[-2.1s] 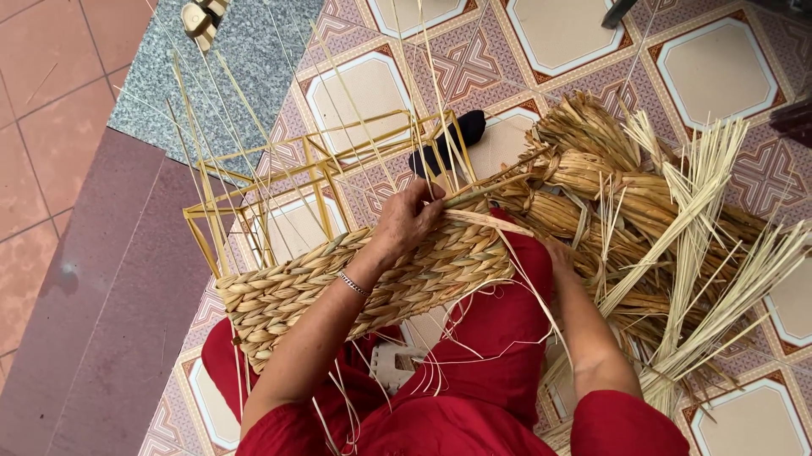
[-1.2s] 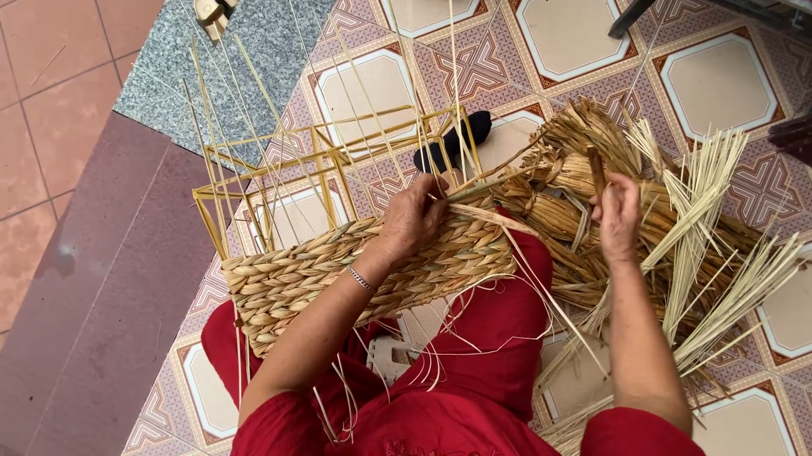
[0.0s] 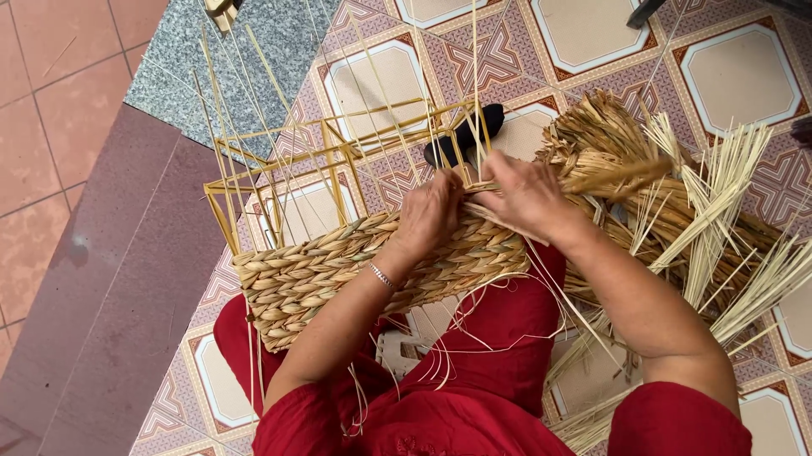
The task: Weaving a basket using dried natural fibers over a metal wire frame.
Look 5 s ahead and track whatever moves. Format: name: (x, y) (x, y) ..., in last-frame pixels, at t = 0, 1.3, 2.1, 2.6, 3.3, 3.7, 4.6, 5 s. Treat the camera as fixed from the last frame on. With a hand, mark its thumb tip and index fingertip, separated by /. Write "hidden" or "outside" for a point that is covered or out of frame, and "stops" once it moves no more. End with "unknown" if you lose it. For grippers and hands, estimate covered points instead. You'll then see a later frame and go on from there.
long dried fiber strand: (603, 181) (593, 191) (604, 202) (608, 197) (551, 107) (487, 94) (382, 126) (387, 106)
left hand: (456, 184)/(452, 184) (478, 178)/(471, 170) (474, 171)/(465, 150) (466, 185)/(490, 152) (496, 178)/(489, 164) (482, 170)/(475, 164) (488, 195)/(482, 181) (478, 185)/(481, 168)
right hand: (481, 190)/(494, 184) (490, 169)/(488, 165) (511, 183)/(523, 181) (563, 209)/(572, 198) (524, 154)/(539, 155) (503, 188)/(503, 185) (518, 149)/(516, 152) (524, 134)/(519, 121)

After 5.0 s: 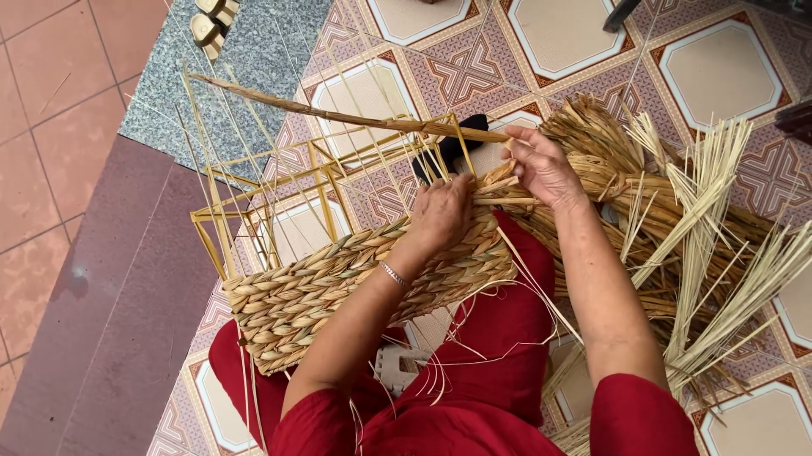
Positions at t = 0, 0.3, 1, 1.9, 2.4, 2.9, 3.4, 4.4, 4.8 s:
long dried fiber strand: (374, 123) (378, 116) (380, 119) (378, 118) (376, 119) (374, 119) (374, 118) (462, 121) (506, 126)
left hand: (468, 197)/(470, 179) (465, 189)/(467, 182) (468, 188)/(468, 180) (467, 195)/(467, 170) (464, 193)/(465, 175) (467, 191)/(467, 179) (468, 197)/(468, 187) (452, 261)/(454, 255) (455, 267)/(458, 255)
right hand: (511, 144)/(506, 130) (507, 175)/(489, 175) (517, 132)/(498, 132) (496, 200)/(478, 190) (490, 193)/(473, 192) (501, 207)/(475, 193) (484, 151)/(485, 133) (558, 118)/(552, 119) (579, 146)/(564, 141)

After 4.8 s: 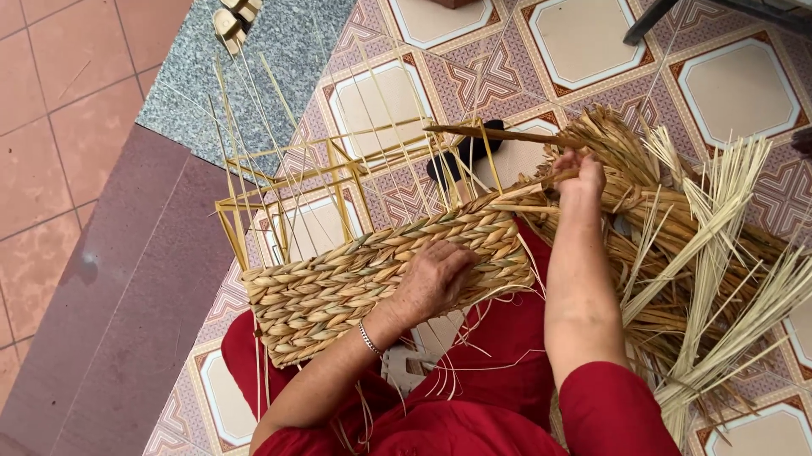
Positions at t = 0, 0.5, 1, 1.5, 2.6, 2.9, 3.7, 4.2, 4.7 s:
long dried fiber strand: (520, 136) (539, 149) (596, 130) (517, 116) (567, 134) (572, 137) (584, 170) (518, 207) (453, 329)
left hand: (468, 272)/(472, 261) (465, 271)/(469, 264) (481, 201)/(481, 191) (487, 184)/(485, 161) (506, 188)/(485, 197) (495, 192)/(482, 197) (484, 209)/(475, 212) (502, 223)/(488, 189) (472, 199)/(481, 190)
right hand: (592, 158)/(578, 153) (572, 158)/(574, 153) (564, 145)/(554, 146) (507, 146)/(484, 153) (508, 169)/(513, 164) (530, 164)/(527, 160) (504, 201)/(505, 203) (539, 211)/(517, 195) (509, 233)/(507, 219)

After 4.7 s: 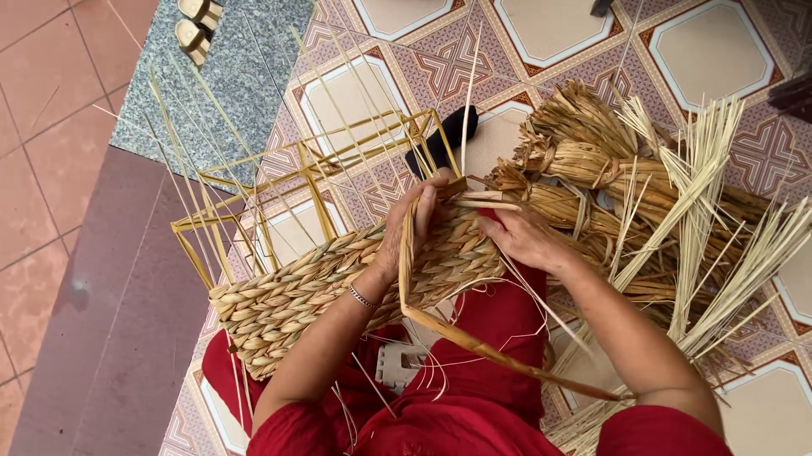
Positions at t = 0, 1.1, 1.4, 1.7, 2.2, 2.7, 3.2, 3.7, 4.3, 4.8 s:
long dried fiber strand: (425, 319) (434, 350) (409, 353) (401, 349) (398, 348) (397, 342) stops
left hand: (432, 188)/(444, 179) (470, 250)/(478, 220) (448, 193)/(453, 175) (455, 185)/(441, 176) (461, 180)/(450, 172) (437, 190)/(441, 167) (455, 180)/(441, 158) (452, 185)/(441, 187) (447, 180)/(440, 183) (448, 185)/(448, 182)
right hand: (477, 219)/(476, 206) (469, 171)/(470, 168) (479, 161)/(459, 172) (484, 162)/(465, 178) (468, 168)/(448, 175) (463, 170)/(465, 151) (474, 172)/(462, 170) (516, 161)/(512, 163) (542, 233)/(546, 250) (547, 183)/(544, 173)

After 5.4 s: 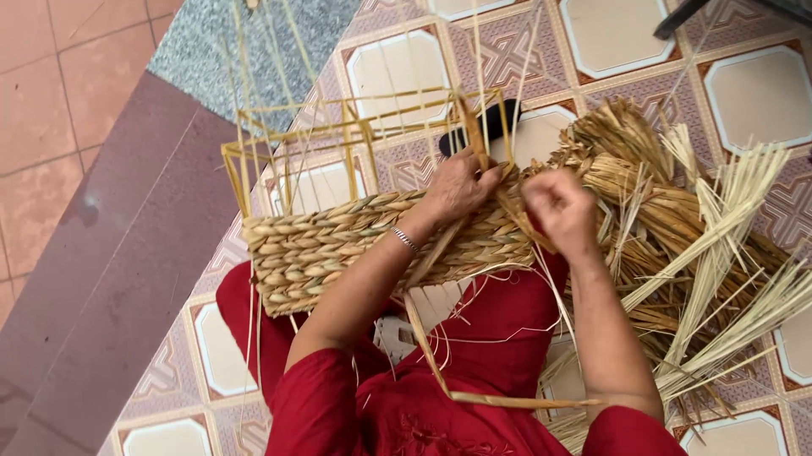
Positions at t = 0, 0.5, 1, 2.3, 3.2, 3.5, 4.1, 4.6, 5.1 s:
woven basket on yellow wire frame: (378, 213) (383, 213) (387, 208) (384, 210) (381, 210) (386, 209) (391, 205) stops
long dried fiber strand: (421, 336) (421, 336) (421, 336) (418, 275) (453, 31) (384, 57) (343, 90) (301, 273) (327, 193)
long dried fiber strand: (501, 193) (381, 170) (223, 297) (332, 225) (327, 252) (318, 264) (387, 252) (402, 238) (340, 259)
left hand: (500, 170)/(492, 172) (326, 136)/(324, 117) (56, 124)/(57, 111) (482, 193)/(496, 174) (495, 136)/(498, 132) (445, 141)/(471, 161) (441, 162)/(452, 153) (376, 234)/(390, 217) (465, 230)/(451, 178)
right hand: (531, 185)/(530, 186) (516, 164)/(525, 147) (518, 171)/(531, 144) (515, 163)/(518, 148) (514, 168)/(512, 166) (511, 162)/(506, 156) (503, 164)/(504, 167) (501, 150)/(505, 157) (498, 153)/(488, 149)

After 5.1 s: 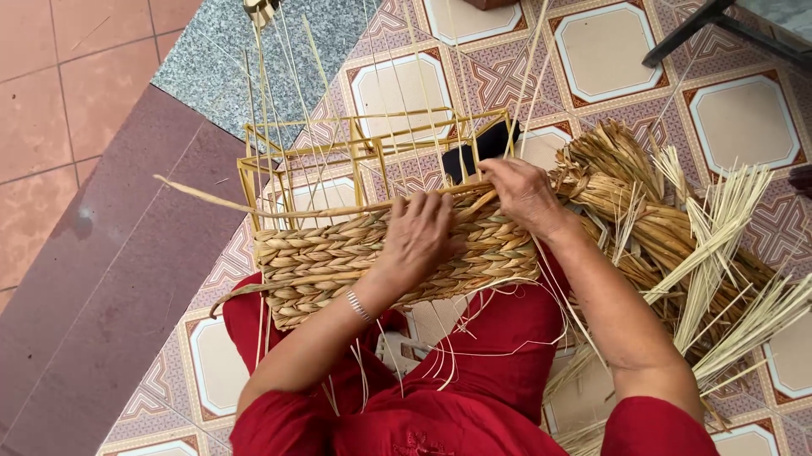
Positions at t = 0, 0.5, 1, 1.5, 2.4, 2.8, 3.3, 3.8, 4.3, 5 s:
long dried fiber strand: (324, 213) (319, 216) (317, 224) (425, 303) (319, 286) (359, 167) (372, 209) (316, 242) (323, 238) (317, 225)
long dried fiber strand: (336, 277) (351, 192) (348, 179) (334, 202) (336, 216) (330, 228) (321, 234) (438, 225) (428, 235) (306, 172)
left hand: (460, 247)/(446, 197) (454, 203)/(474, 178) (474, 164)/(480, 157) (446, 200)/(467, 195) (382, 231)/(411, 204) (422, 197)/(450, 173) (449, 160)/(450, 165) (441, 205)/(425, 157) (423, 257)/(411, 236) (434, 213)/(436, 193)
right hand: (491, 172)/(481, 168) (491, 185)/(485, 179) (494, 183)/(490, 177) (478, 182)/(480, 180) (475, 187)/(463, 180) (471, 188)/(466, 182) (476, 186)/(470, 186) (470, 194)/(462, 190) (466, 176)/(475, 153) (457, 191)/(457, 189)

